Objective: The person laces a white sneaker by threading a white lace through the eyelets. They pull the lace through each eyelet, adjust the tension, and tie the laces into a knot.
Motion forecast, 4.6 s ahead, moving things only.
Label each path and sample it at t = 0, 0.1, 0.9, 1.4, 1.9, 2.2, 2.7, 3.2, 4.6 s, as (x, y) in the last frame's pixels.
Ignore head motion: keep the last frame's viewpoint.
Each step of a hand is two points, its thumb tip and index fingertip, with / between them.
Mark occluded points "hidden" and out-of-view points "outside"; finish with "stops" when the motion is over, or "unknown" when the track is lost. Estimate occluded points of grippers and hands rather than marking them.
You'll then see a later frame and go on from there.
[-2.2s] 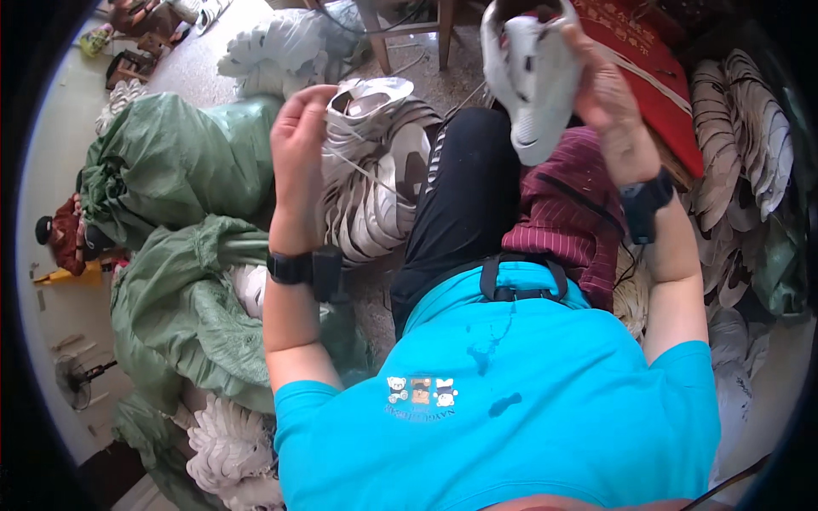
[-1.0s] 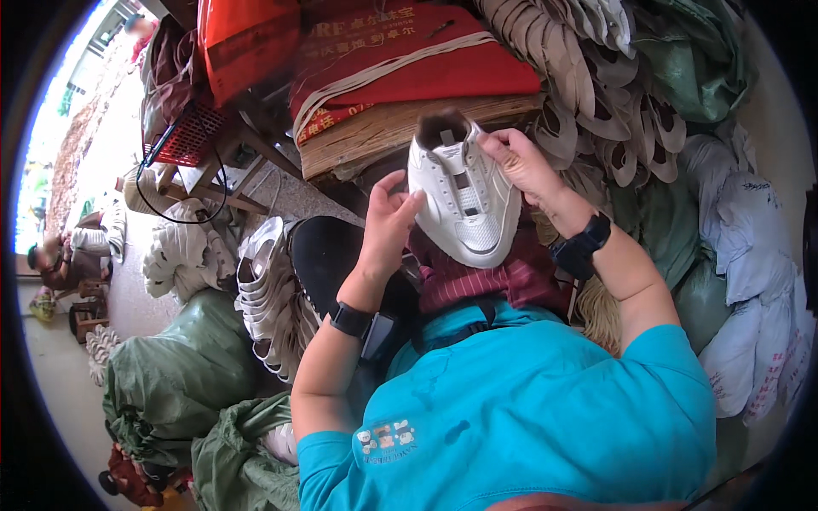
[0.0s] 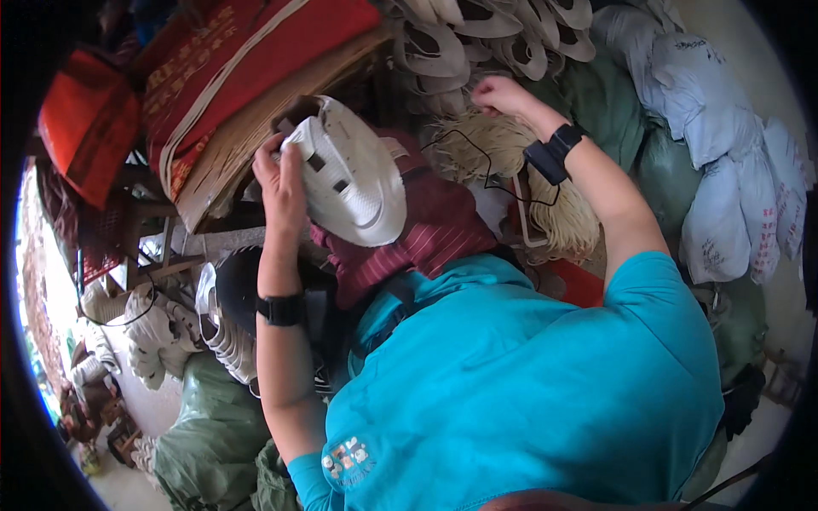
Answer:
white sneaker upper: (343, 172) (340, 175) (331, 183) (333, 181) (336, 177) (338, 175) (342, 167) (325, 177) (328, 173)
white flat shoelace: hidden hidden hidden hidden (552, 148) (552, 140) (609, 112) (368, 58) (370, 165)
left hand: (289, 147)/(283, 138) (284, 151)/(279, 141) (273, 162)/(269, 152) (273, 164)/(269, 152) (278, 160)/(274, 148) (280, 159)/(275, 146) (300, 154)/(273, 125) (301, 194)/(323, 189) (339, 207)/(339, 184)
right hand: (471, 98)/(471, 98) (497, 123)/(498, 123) (549, 151)/(549, 155) (552, 153)/(551, 151) (550, 155)/(553, 155) (543, 145)/(543, 152) (581, 42)/(572, 46) (407, 23)/(398, 35) (365, 173)/(364, 163)

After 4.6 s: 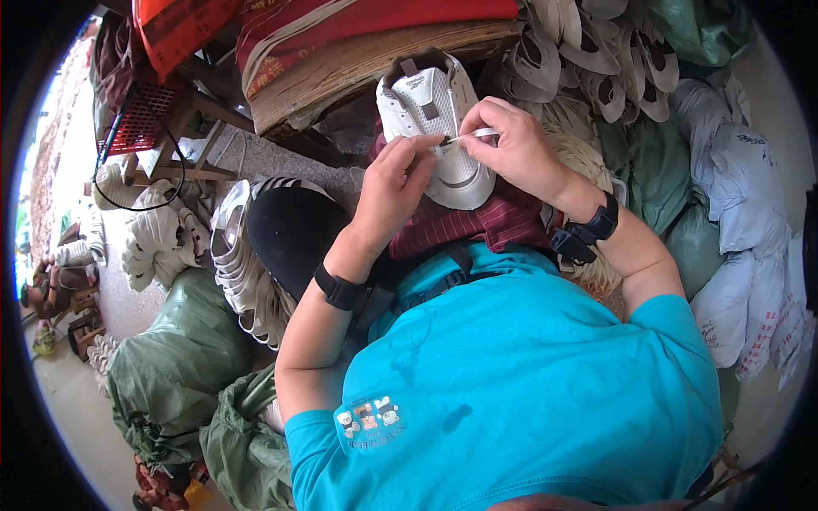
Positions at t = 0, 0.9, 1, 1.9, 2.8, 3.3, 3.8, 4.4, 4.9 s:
white flat shoelace: (476, 134) (468, 135) (465, 142) (361, 187) (492, 150) (461, 142) (451, 146) (438, 147) (446, 142)
left hand: (431, 160)/(441, 139) (441, 163)/(435, 144) (439, 162)/(434, 145) (155, 285)/(157, 283) (410, 160)/(421, 161) (424, 158)/(432, 178) (427, 158)/(432, 185) (429, 161)/(426, 175) (413, 164)/(427, 131)
right hand: (468, 139)/(471, 130) (461, 144)/(467, 135) (457, 146)/(462, 139) (513, 152)/(513, 149) (625, 165)/(625, 168) (495, 112)/(486, 103) (468, 137)/(470, 128) (467, 137)/(451, 114) (478, 133)/(454, 113)

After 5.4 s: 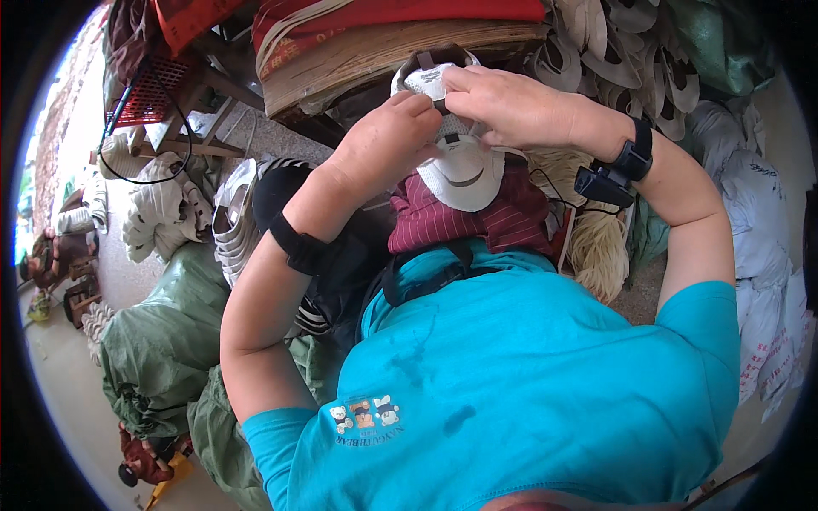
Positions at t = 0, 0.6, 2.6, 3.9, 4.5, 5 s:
white flat shoelace: (458, 142) (449, 139) (418, 121) (416, 126) (413, 83) (401, 82)
left hand: (430, 149)/(427, 133) (445, 88)/(443, 96) (359, 89)/(378, 105) (327, 83)/(341, 115) outside/(337, 22) unknown
right hand: (484, 134)/(464, 109) (472, 125)/(481, 109) (479, 131)/(477, 115) (479, 181)/(473, 165) (448, 170)/(442, 148) (440, 169)/(435, 147)

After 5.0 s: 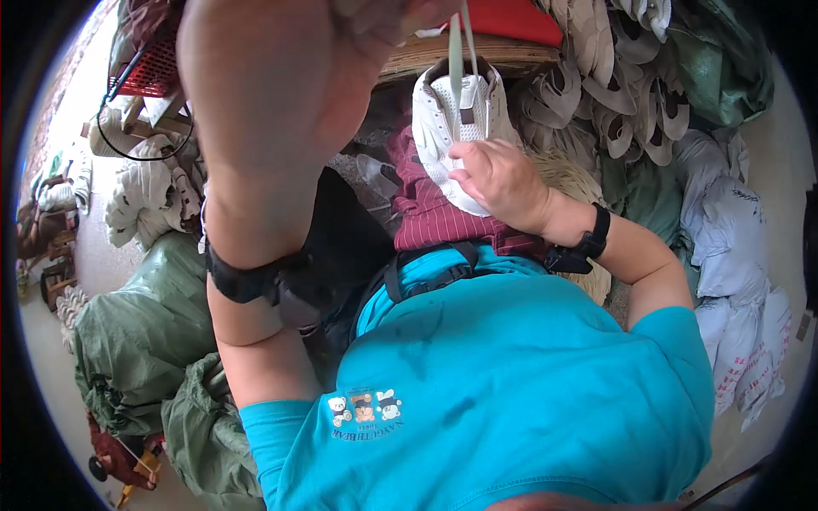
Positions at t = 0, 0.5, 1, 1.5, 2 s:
white flat shoelace: (460, 83) (462, 117) (469, 137) stops
right hand: (456, 174)/(456, 152) (570, 38)/(572, 64) (703, 136)/(705, 136) (510, 115)/(499, 123) (500, 136)/(501, 158)

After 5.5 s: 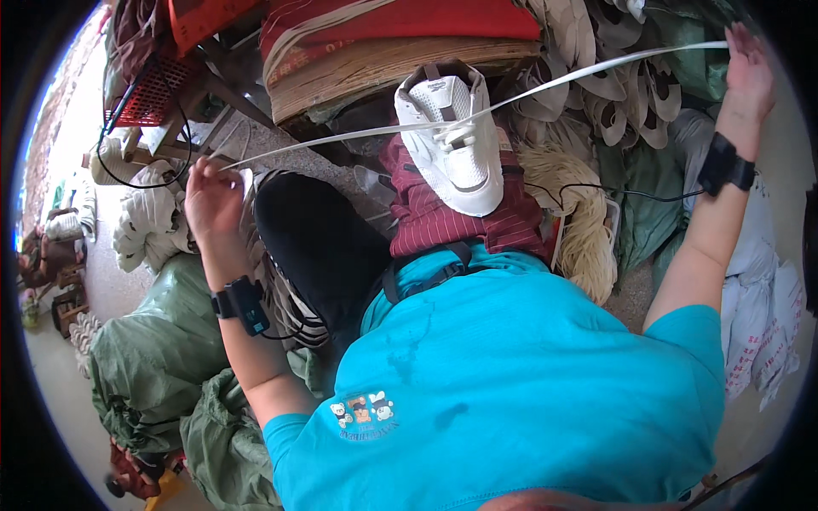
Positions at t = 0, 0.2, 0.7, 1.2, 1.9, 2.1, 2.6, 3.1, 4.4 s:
white flat shoelace: (454, 126) (444, 130) (446, 136) (447, 139) (448, 140) (440, 142) (446, 132) (430, 135) (442, 134)
left hand: (189, 168)/(197, 168) (161, 197)/(164, 189) (389, 125)/(412, 132) (409, 146)/(423, 163) (410, 143)/(400, 143) (405, 138)/(409, 111) (417, 134)/(410, 131) (394, 78)/(407, 90) (427, 130)/(415, 118)
right hand: (744, 43)/(738, 30) (666, 27)/(656, 15) (478, 115)/(479, 125) (481, 122)/(497, 129) (473, 119)/(490, 128) (471, 122)/(478, 119) (479, 120)/(484, 111) (444, 99)/(442, 94) (456, 108)/(449, 87)

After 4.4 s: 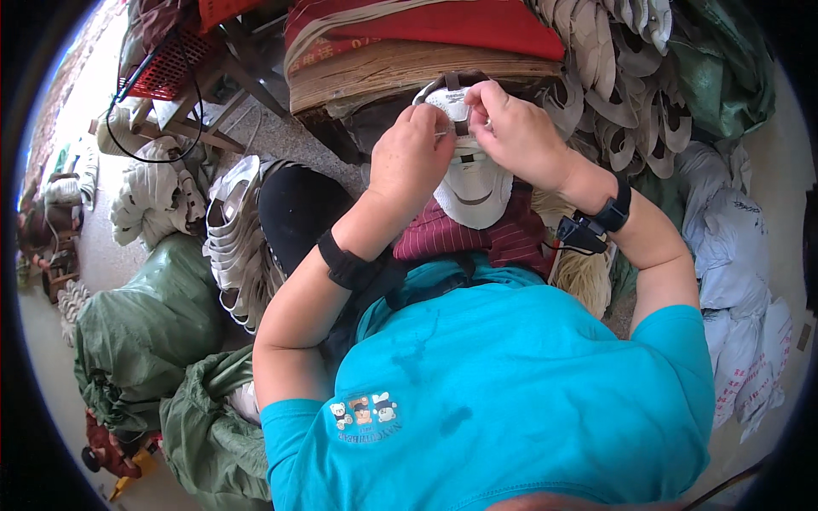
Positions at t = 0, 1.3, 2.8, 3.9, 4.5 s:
white flat shoelace: (463, 143) (480, 139) (452, 135) (477, 130) (483, 130)
left hand: (448, 137)/(437, 123) (435, 137)/(441, 103) (448, 135)/(443, 126) (427, 159)/(421, 146) (441, 152)/(430, 148)
right hand: (480, 119)/(476, 97) (421, 13)/(418, 5) (477, 143)/(485, 117) (654, 60)/(660, 65) (746, 92)/(751, 96)

